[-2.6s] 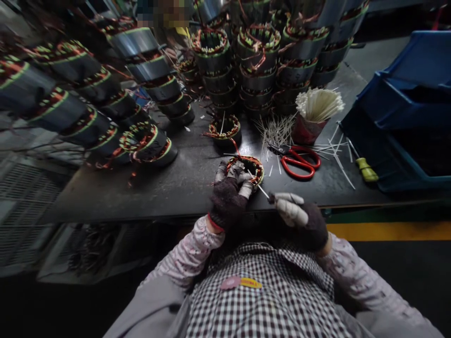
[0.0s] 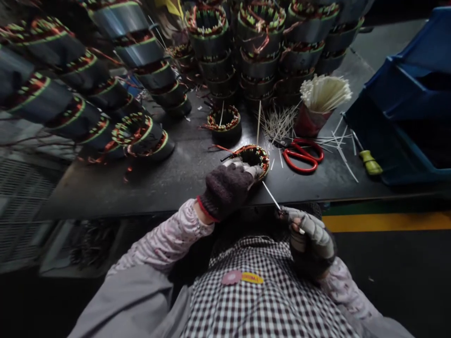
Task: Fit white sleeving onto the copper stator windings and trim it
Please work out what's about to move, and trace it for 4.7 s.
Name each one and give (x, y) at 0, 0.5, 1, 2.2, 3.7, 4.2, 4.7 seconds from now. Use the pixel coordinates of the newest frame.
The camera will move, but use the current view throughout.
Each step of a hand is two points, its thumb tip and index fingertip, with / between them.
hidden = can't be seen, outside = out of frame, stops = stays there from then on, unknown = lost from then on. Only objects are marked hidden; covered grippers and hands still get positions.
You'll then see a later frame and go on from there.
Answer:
red-handled scissors: (299, 154) (299, 154) (299, 154) (299, 154) (296, 183) (297, 178) (297, 173)
thin white sleeving strip: (271, 195) (264, 188) (257, 180) (270, 160) (254, 167) (256, 165) hidden
left hand: (255, 179)/(260, 173) (250, 175)/(254, 166) (251, 177)/(253, 163) (254, 179)/(258, 175) (245, 188)/(234, 171) (245, 188)/(232, 171) (253, 192)/(245, 171)

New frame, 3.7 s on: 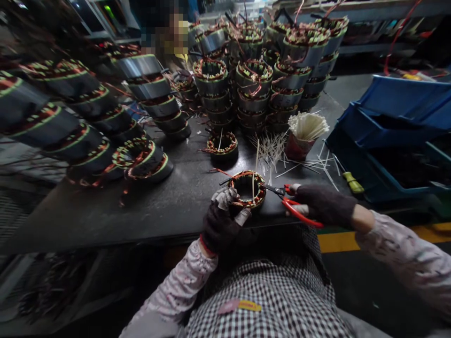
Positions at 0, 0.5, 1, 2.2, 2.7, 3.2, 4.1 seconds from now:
copper-wound stator ring: (247, 191) (246, 190) (246, 192) (218, 133) stops
copper-wound stator ring: (137, 156) (137, 156) (137, 156) (139, 152) (188, 170) (240, 189) (242, 187)
red-handled scissors: (292, 202) (292, 197) (292, 192) (281, 179) (281, 181) (291, 177) (291, 177)
left hand: (244, 208)/(234, 192) (244, 208)/(232, 192) (253, 212)/(246, 191) (170, 155)/(151, 142) unknown

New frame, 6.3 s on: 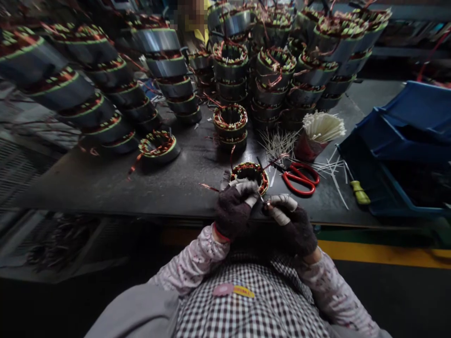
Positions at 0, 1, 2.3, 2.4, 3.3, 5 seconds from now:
thin white sleeving strip: (261, 198) (265, 176) (294, 165) (294, 164) (292, 165) (291, 152)
thin white sleeving strip: hidden hidden (271, 212) (266, 212) (261, 194) (290, 178)
right hand: (269, 206)/(267, 204) (270, 195)/(268, 198) (286, 238)/(279, 238) (275, 240)/(269, 236) (262, 198)/(259, 195) (314, 136)/(316, 136)

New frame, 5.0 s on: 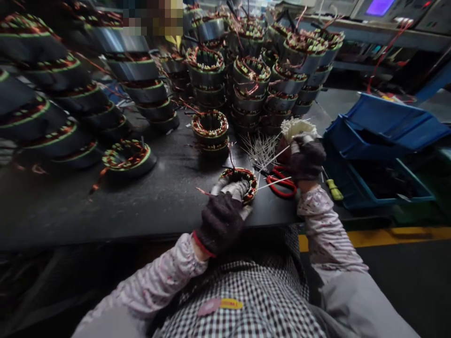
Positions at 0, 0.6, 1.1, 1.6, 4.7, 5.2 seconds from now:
copper-wound stator ring: (238, 186) (238, 188) (236, 187) (233, 186) (235, 195) (213, 160)
thin white sleeving strip: (273, 158) (261, 150) (251, 147) (252, 148) hidden hidden
thin white sleeving strip: (274, 183) (281, 177) (274, 171) (274, 171) hidden hidden
left hand: (247, 201)/(250, 194) (233, 192)/(238, 183) (234, 195)/(236, 182) (237, 201)/(241, 199) (229, 211)/(220, 188) (228, 182)/(222, 172)

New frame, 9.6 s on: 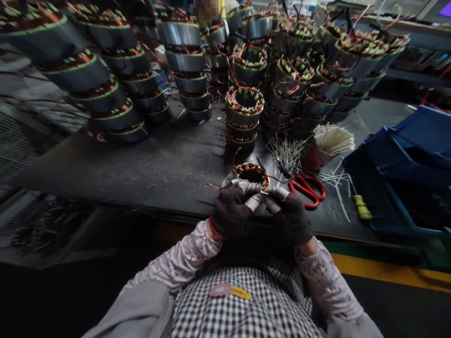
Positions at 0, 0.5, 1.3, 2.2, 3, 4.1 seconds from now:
copper-wound stator ring: (251, 180) (251, 181) (264, 187) (267, 186) (265, 183) (265, 180)
thin white sleeving strip: (264, 193) (268, 190) (306, 183) (304, 171) (305, 171) hidden
thin white sleeving strip: hidden hidden hidden (279, 220) (271, 201) (310, 176)
left hand: (260, 193)/(263, 191) (258, 197)/(259, 185) (269, 205)/(273, 199) (260, 194)/(264, 184) (264, 194)/(265, 197) (256, 187)/(255, 168)
right hand: (264, 195)/(260, 192) (269, 201)/(268, 202) (317, 139)/(318, 137) (288, 255)/(287, 253) (271, 202)/(267, 200) (276, 156)/(271, 157)

